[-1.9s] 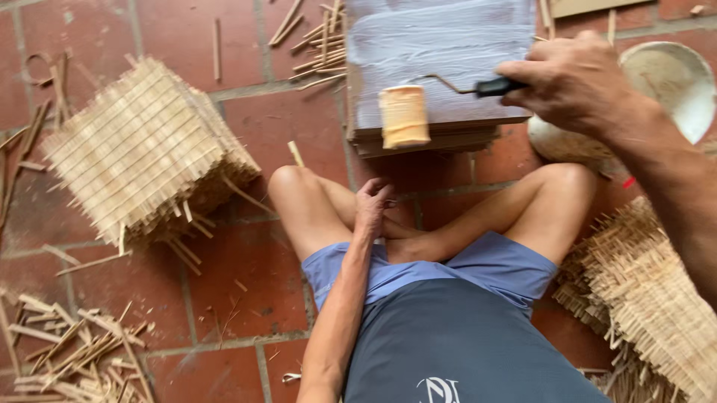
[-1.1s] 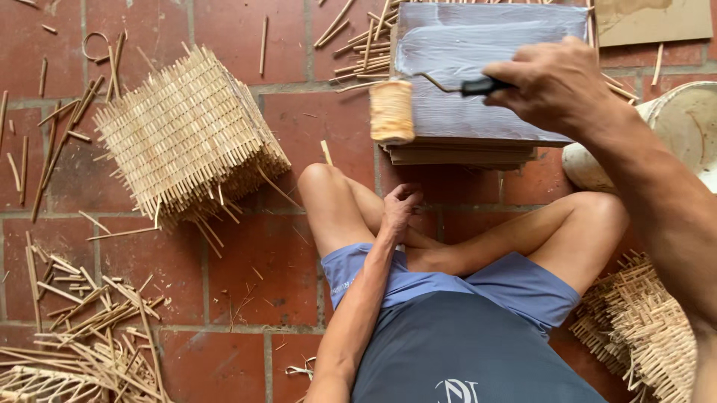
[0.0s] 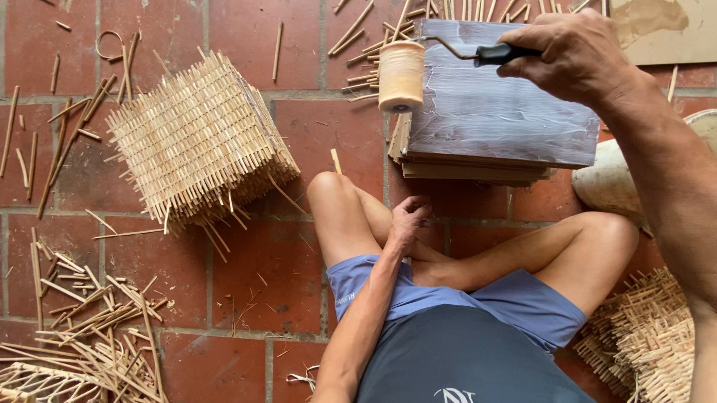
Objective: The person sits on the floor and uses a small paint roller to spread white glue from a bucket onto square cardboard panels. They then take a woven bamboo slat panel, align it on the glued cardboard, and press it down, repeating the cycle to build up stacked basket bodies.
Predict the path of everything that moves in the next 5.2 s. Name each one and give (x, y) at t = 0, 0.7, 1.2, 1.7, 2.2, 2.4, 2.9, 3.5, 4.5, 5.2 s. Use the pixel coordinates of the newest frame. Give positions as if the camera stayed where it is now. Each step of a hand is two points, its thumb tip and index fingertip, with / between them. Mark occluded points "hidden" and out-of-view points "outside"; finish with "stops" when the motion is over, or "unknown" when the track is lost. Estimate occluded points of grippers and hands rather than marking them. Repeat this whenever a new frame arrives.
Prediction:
small paint roller with black handle: (401, 76) (569, 69) (441, 35) (665, 54) outside (679, 214) (694, 213) stops
woven bamboo slat panel: (663, 336) (663, 336) (663, 336) (663, 336) (663, 336) (663, 336) (663, 336) (653, 378) (685, 387) (666, 280)
left hand: (432, 201)/(432, 195) (433, 205)/(434, 200) (432, 204)/(433, 197) (432, 206)/(432, 200) (425, 207)/(425, 212) (414, 214)/(418, 218) (559, 336)/(560, 326) (614, 391)/(611, 377) (670, 379)/(676, 376) (585, 269)/(594, 225)
right hand: (499, 70)/(501, 49) (644, 81)/(640, 61) (544, 32)/(542, 16) outside (673, 274)/(697, 267) (616, 282)/(649, 277) outside outside outside outside

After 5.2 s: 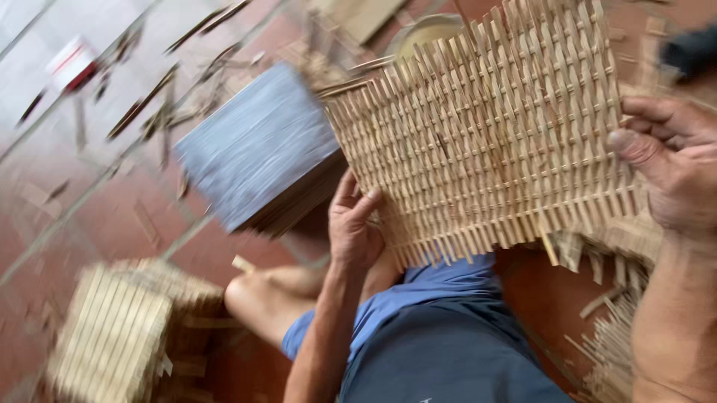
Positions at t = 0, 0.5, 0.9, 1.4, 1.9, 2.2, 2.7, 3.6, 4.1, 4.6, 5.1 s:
woven bamboo slat panel: (482, 140) (294, 193) (306, 217) (310, 214) (302, 214) (295, 209) (288, 170) (279, 131) (279, 131) (270, 123) (323, 155)
left hand: (377, 192)/(363, 158) (216, 264)/(194, 238) (230, 261)/(227, 251) (240, 282)/(228, 265) (239, 285)/(223, 272) (222, 278)/(206, 265) (207, 230)/(200, 216) (195, 169)/(193, 156) (198, 164)/(196, 155) (176, 162)/(173, 148) (188, 233)/(177, 229)
right hand: (614, 124)/(626, 107) (336, 154)/(333, 145) (343, 194)/(342, 184) (352, 190)/(348, 163) (356, 183)/(351, 157) (358, 171)/(354, 158) (344, 128)/(341, 120) (326, 74)/(323, 72) (328, 83)/(325, 79) (323, 60)/(319, 53) (382, 63)/(380, 59)

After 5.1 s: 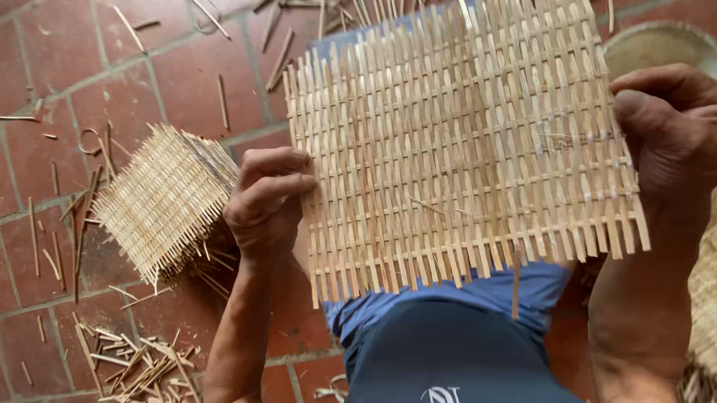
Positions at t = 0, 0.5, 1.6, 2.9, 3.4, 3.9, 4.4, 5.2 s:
woven bamboo slat panel: (462, 151) (474, 169) (401, 81) (385, 85) (412, 144) (413, 136) (420, 126) (424, 129)
glue-coated cardboard panel: (358, 38) (358, 38) hidden (476, 20) hidden hidden hidden hidden
left hand: (310, 188)/(309, 186) (342, 211)/(340, 213) (318, 93)/(312, 81) (298, 106)/(297, 97) (322, 158)/(321, 150) (325, 162)/(319, 148) (327, 164)/(322, 151) (334, 174)/(331, 165)
right hand: (624, 99)/(624, 93) (637, 151)/(647, 145) (481, 51)/(486, 52) (474, 61)/(471, 59) (506, 129)/(508, 125) (508, 136)/(517, 137) (508, 138)/(516, 135) (507, 127)/(519, 124)

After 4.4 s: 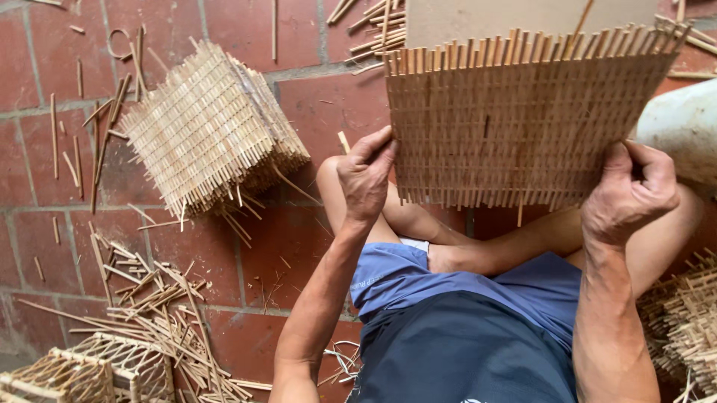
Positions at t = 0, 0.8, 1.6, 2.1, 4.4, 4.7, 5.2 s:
woven bamboo slat panel: (515, 121) (518, 126) (490, 139) (488, 140) (604, 148) (543, 131) (276, 149)
left hand: (395, 143)/(392, 126) (397, 155)/(395, 143) (387, 167)/(383, 154) (384, 169)/(379, 157) (386, 80)/(385, 52) (354, 99)/(342, 60) (218, 197)/(201, 185)
right hand: (614, 157)/(622, 155) (621, 146)/(635, 145) (600, 162)/(617, 160) (597, 174)/(616, 171) outside outside (348, 130)/(348, 110)

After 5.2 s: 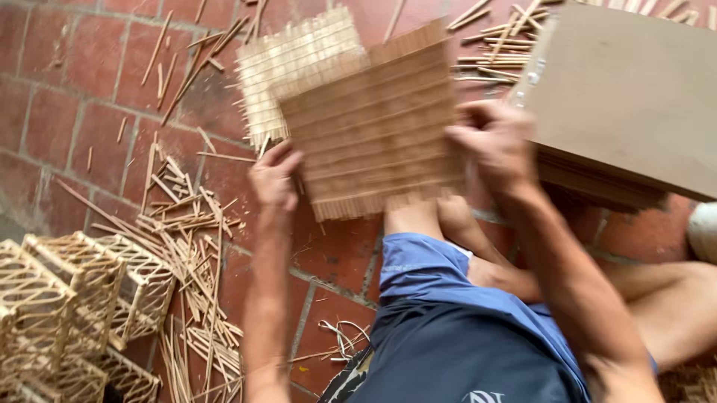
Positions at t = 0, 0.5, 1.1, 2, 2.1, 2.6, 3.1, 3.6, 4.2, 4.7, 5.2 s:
woven bamboo slat panel: (375, 125) (299, 86) (303, 86) (310, 81) (311, 80) (312, 79) (315, 75) (316, 76) (307, 78) (292, 85) (292, 85)
left hand: (300, 150)/(288, 135) (235, 97)/(229, 89) (239, 89)/(236, 80) (248, 93)/(246, 83) (248, 95)/(247, 83) (246, 91)/(244, 79) (238, 72)/(238, 61) (321, 70)/(298, 48) (321, 62)/(288, 47) (538, 168)/(549, 139) (441, 193)/(434, 175)
right hand: (455, 129)/(460, 113) (358, 65)/(357, 65) (360, 56)/(358, 57) (364, 62)/(360, 57) (365, 62)/(360, 58) (361, 60)/(359, 56) (363, 50)/(367, 38) (315, 63)/(317, 44) (590, 201)/(643, 172) outside outside

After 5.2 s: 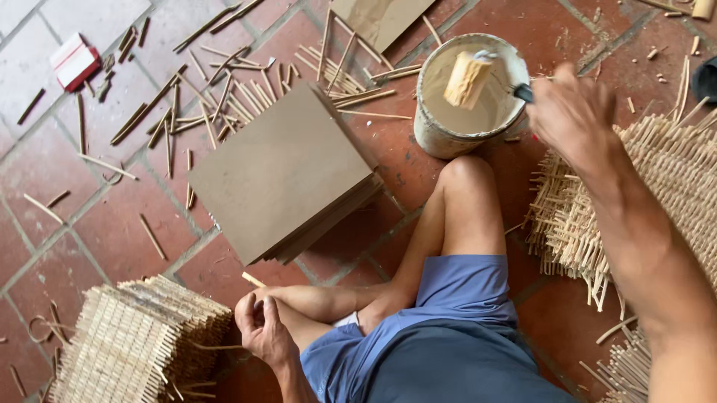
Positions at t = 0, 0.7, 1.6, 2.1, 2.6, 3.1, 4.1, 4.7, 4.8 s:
small paint roller with black handle: (469, 78) (459, 81) (474, 74) (423, 14) (296, 129) (239, 171) (341, 124) (342, 147) (363, 126)
left hand: (266, 298)/(252, 292) (255, 292)/(243, 285) (255, 253)/(234, 243) (263, 238)/(243, 232) (260, 235)/(240, 228) (260, 241)/(240, 232) (259, 240)/(239, 231) (253, 241)/(245, 230) (253, 241)/(245, 230)
right hand: (546, 100)/(552, 106) (532, 114)/(536, 102) (529, 128)/(521, 138) (483, 87)/(480, 92) (357, 98)/(341, 84) (282, 119)/(270, 107) (381, 91)/(369, 78) (395, 106)/(377, 92) (410, 86)/(396, 73)

